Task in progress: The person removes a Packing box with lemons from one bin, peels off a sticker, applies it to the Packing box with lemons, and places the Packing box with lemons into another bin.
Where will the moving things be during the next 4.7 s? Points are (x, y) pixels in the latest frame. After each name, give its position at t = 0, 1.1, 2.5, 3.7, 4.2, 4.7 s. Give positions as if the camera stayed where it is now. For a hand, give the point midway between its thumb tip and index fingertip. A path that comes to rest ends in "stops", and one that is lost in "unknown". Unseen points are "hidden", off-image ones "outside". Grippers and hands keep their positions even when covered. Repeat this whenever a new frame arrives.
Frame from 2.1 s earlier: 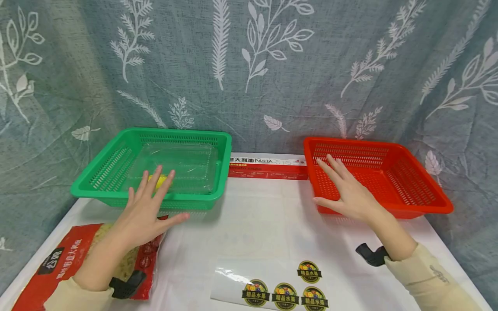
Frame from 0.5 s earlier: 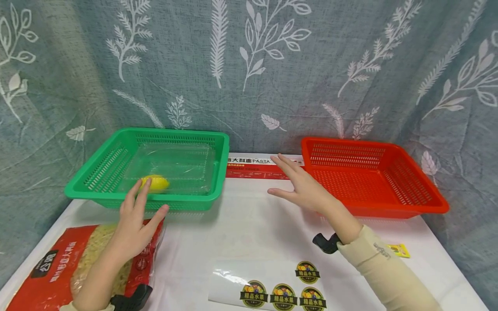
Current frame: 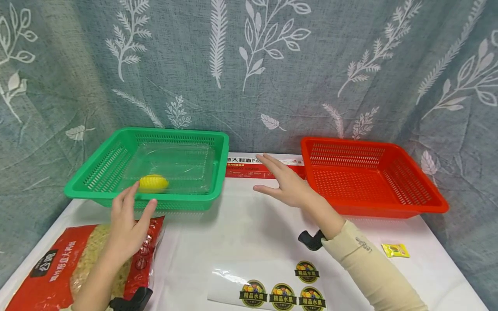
left hand: (140, 189) (132, 193) (139, 188) (125, 191) stops
right hand: (246, 171) (216, 166) (185, 169) (182, 162) stops

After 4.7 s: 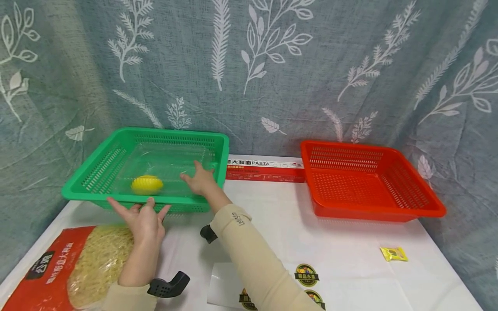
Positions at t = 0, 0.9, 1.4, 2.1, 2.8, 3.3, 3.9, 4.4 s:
clear plastic box with lemon: (164, 168) (162, 169) (161, 168) (162, 159) (166, 156) (177, 159) (206, 167) (234, 175)
right hand: (182, 166) (181, 165) (182, 164) (188, 157) (198, 150) (214, 154) (245, 163) (270, 175)

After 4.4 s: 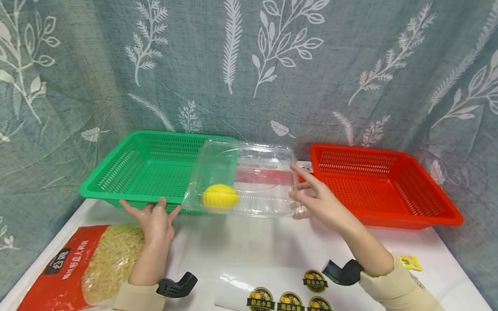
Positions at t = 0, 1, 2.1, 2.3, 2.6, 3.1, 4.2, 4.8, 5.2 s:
clear plastic box with lemon: (243, 178) (275, 200) (280, 220) (279, 224) (277, 225) (278, 234) (276, 223) stops
right hand: (279, 178) (311, 204) (315, 220) (313, 223) (312, 226) (311, 232) (304, 223) (303, 220) (303, 219)

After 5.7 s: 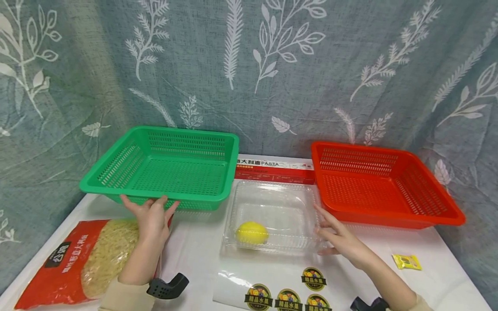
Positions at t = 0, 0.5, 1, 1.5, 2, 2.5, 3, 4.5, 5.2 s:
left hand: (137, 193) (153, 204) (182, 211) (210, 224) (240, 242) (263, 257) (278, 275) (281, 276) (282, 276)
right hand: (302, 215) (309, 217) (315, 224) (321, 228) (324, 237) (319, 250) (312, 261) (305, 267) (310, 271)

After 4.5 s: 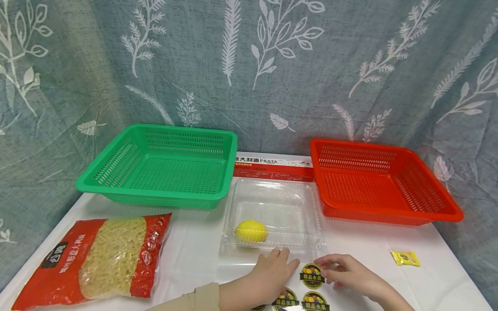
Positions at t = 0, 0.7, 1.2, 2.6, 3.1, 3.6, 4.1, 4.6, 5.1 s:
round black and gold fruit sticker: (312, 276) (315, 277) (323, 275) (307, 259) (297, 247) (289, 229) (282, 212) (277, 204) (276, 205)
left hand: (281, 274) (282, 274) (282, 270) (285, 250) (276, 240) (268, 226) (267, 209) (264, 203) (263, 203)
right hand: (305, 264) (309, 268) (316, 265) (303, 255) (294, 245) (285, 227) (278, 207) (271, 202) (269, 203)

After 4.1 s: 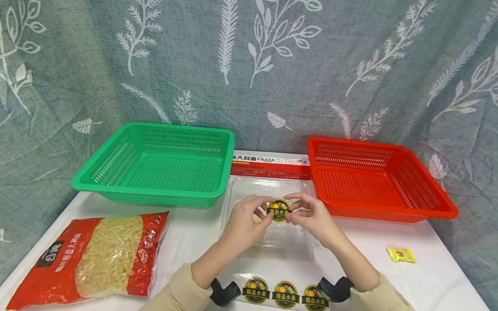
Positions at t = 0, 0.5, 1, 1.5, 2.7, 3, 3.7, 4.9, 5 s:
left hand: (264, 207) (261, 201) (260, 202) (259, 203) (254, 199) (251, 196) (237, 194) (224, 201) (224, 200)
right hand: (275, 206) (268, 201) (266, 201) (265, 203) (268, 199) (271, 196) (283, 196) (327, 204) (330, 205)

